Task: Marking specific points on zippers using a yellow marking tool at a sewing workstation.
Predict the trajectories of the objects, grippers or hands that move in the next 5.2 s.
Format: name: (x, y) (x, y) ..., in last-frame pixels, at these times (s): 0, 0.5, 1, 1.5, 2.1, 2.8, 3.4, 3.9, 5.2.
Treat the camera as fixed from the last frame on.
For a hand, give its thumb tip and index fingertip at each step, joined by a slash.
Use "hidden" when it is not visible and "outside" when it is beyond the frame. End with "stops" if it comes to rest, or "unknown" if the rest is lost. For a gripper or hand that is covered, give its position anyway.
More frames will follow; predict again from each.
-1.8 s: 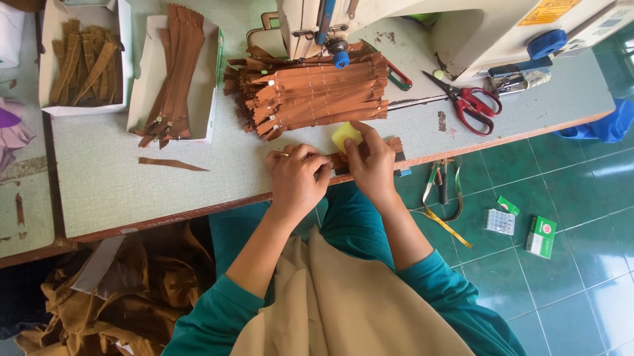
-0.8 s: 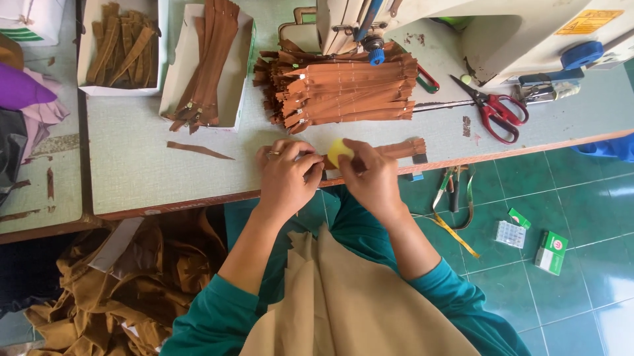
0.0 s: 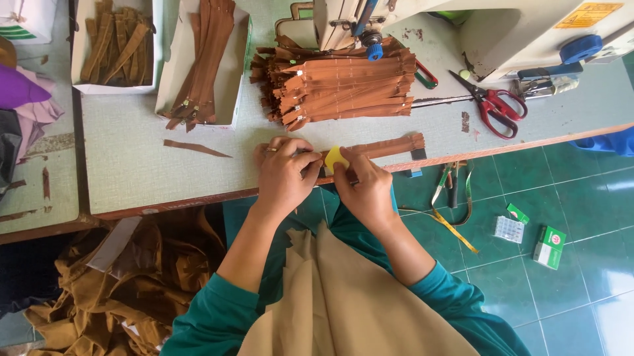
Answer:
yellow tailor's chalk: (335, 158) (347, 156) (431, 122) (444, 69) (404, 48) (422, 95) (417, 95) (420, 96) (427, 109)
brown zipper: (349, 153) (344, 154) (354, 153) (352, 91) (342, 79) hidden hidden hidden hidden
brown zipper: hidden hidden hidden hidden hidden (209, 52) (212, 51) (244, 77) (352, 154)
left hand: (319, 159)/(318, 159) (318, 160)/(319, 158) (317, 161)/(317, 143) (299, 102)/(305, 90) (301, 68)/(291, 71) (203, 98)/(192, 88) (199, 97)/(198, 91) (228, 95)/(226, 97) (313, 177)/(326, 154)
right hand: (340, 164)/(342, 151) (352, 164)/(353, 147) (418, 151)/(423, 128) (422, 96)/(435, 74) (388, 69)/(396, 59) (406, 113)/(414, 103) (402, 116)/(409, 105) (402, 116)/(410, 104) (405, 133)/(419, 119)

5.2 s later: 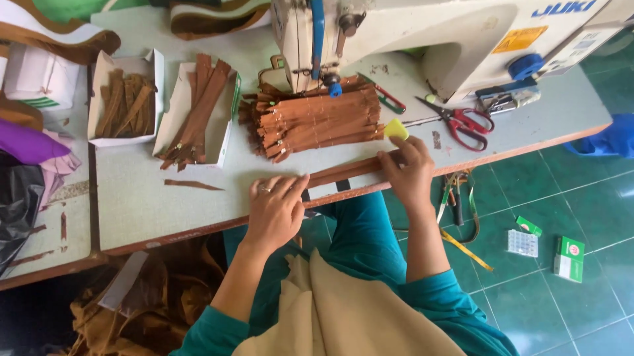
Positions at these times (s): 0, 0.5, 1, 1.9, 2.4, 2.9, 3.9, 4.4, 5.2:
yellow tailor's chalk: (396, 130) (412, 131) (422, 131) (415, 130) (421, 130) (420, 131) (418, 128) (421, 127) (399, 157)
left hand: (298, 199)/(308, 177) (301, 192)/(300, 187) (302, 192)/(303, 189) (295, 188)/(302, 183) (302, 192)/(302, 188) (300, 192)/(300, 187) (382, 167)/(382, 164) stops
right hand: (379, 152)/(390, 138) (390, 161)/(406, 138) (405, 156)/(415, 136) (388, 163)/(409, 138) (396, 162)/(414, 137) (396, 162)/(413, 138) (398, 159)/(412, 135) (396, 160)/(414, 135) (407, 160)/(406, 145)

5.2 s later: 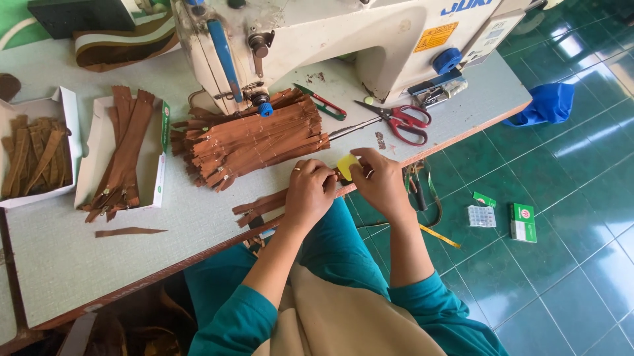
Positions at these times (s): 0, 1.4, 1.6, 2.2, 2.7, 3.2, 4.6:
yellow tailor's chalk: (348, 165) (340, 178) (351, 168) (344, 162) (344, 161) (344, 163) (309, 191)
brown zipper: (288, 196) (289, 198) (289, 198) (296, 192) stops
left hand: (334, 177)/(333, 175) (336, 180)/(334, 179) (334, 177)/(335, 179) (315, 185)/(317, 183) (289, 199)/(293, 192) (298, 193)/(298, 190) (299, 192)/(296, 191)
right hand: (355, 167)/(352, 153) (347, 178)/(340, 170) (359, 167)/(355, 156) (351, 162)/(347, 141) (352, 161)/(347, 141) (351, 163)/(345, 143) (314, 189)/(310, 177)

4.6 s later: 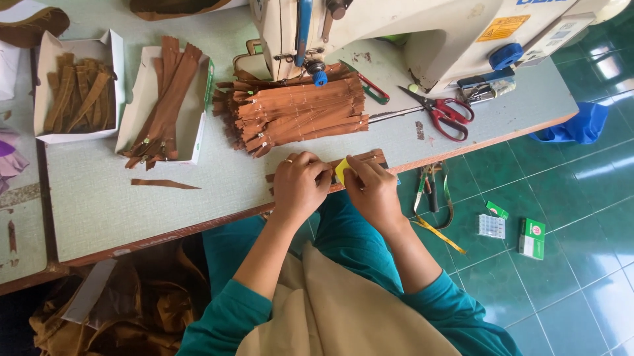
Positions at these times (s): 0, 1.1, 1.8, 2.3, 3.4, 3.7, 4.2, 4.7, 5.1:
yellow tailor's chalk: (343, 170) (345, 151) (327, 165) (322, 164) (323, 173) (342, 159) (344, 149) (343, 150) (320, 157)
brown zipper: (329, 170) (330, 169) (319, 172) (318, 170) (321, 172) (323, 171) (314, 174) (311, 175) (305, 176)
left hand: (330, 170)/(328, 169) (326, 172)/(326, 170) (315, 174)/(316, 174) (316, 174)/(314, 175) (316, 174)/(313, 175) (313, 174)/(316, 173) (285, 184)/(290, 178) (284, 184)/(286, 180) (283, 182)/(285, 182)
right hand: (348, 169)/(346, 156) (354, 150)/(352, 129) (332, 161)/(330, 152) (328, 162)/(325, 152) (329, 176)/(327, 165) (353, 159)/(351, 140) (353, 148)/(350, 128) (353, 149)/(349, 129) (328, 155)/(328, 137)

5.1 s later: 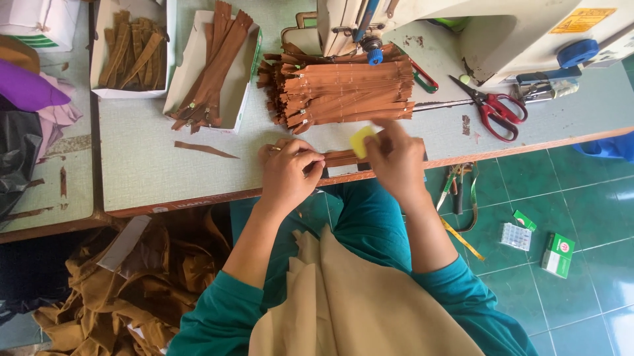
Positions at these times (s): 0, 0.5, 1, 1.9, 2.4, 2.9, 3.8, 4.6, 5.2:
yellow tailor's chalk: (362, 140) (334, 152) (335, 163) (333, 161) (448, 124) (432, 130) (450, 122) stops
brown zipper: (343, 158) (344, 156) (347, 157) (352, 154) (362, 155) (360, 159) (364, 156) (369, 154) (369, 152)
left hand: (320, 161)/(322, 162) (320, 160)/(321, 163) (322, 160)/(321, 162) (324, 161)/(322, 162) (322, 164)/(325, 153) (330, 182)/(331, 163) (321, 158)/(316, 150) (329, 163)/(330, 159) (324, 159)/(328, 157)
right hand: (369, 139)/(373, 121) (339, 150)/(339, 140) (345, 160)/(345, 149) (340, 161)/(338, 150) (451, 138)/(439, 133) (421, 152)/(421, 135) (422, 142)/(441, 127) stops

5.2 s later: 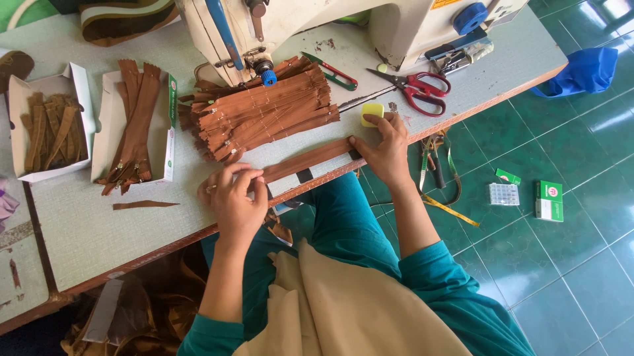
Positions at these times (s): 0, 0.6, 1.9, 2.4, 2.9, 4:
yellow tailor's chalk: (371, 114) (381, 111) (375, 109) (376, 109) (351, 134) (348, 146)
brown zipper: (301, 162) (293, 167) stops
left hand: (258, 181)/(261, 178) (342, 148)/(344, 144) (339, 149)/(339, 146) stops
right hand: (353, 139)/(366, 119) (370, 129)/(374, 115) (357, 135)/(368, 114) (356, 136)/(369, 116) (357, 134)/(350, 122) (354, 149)/(352, 136)

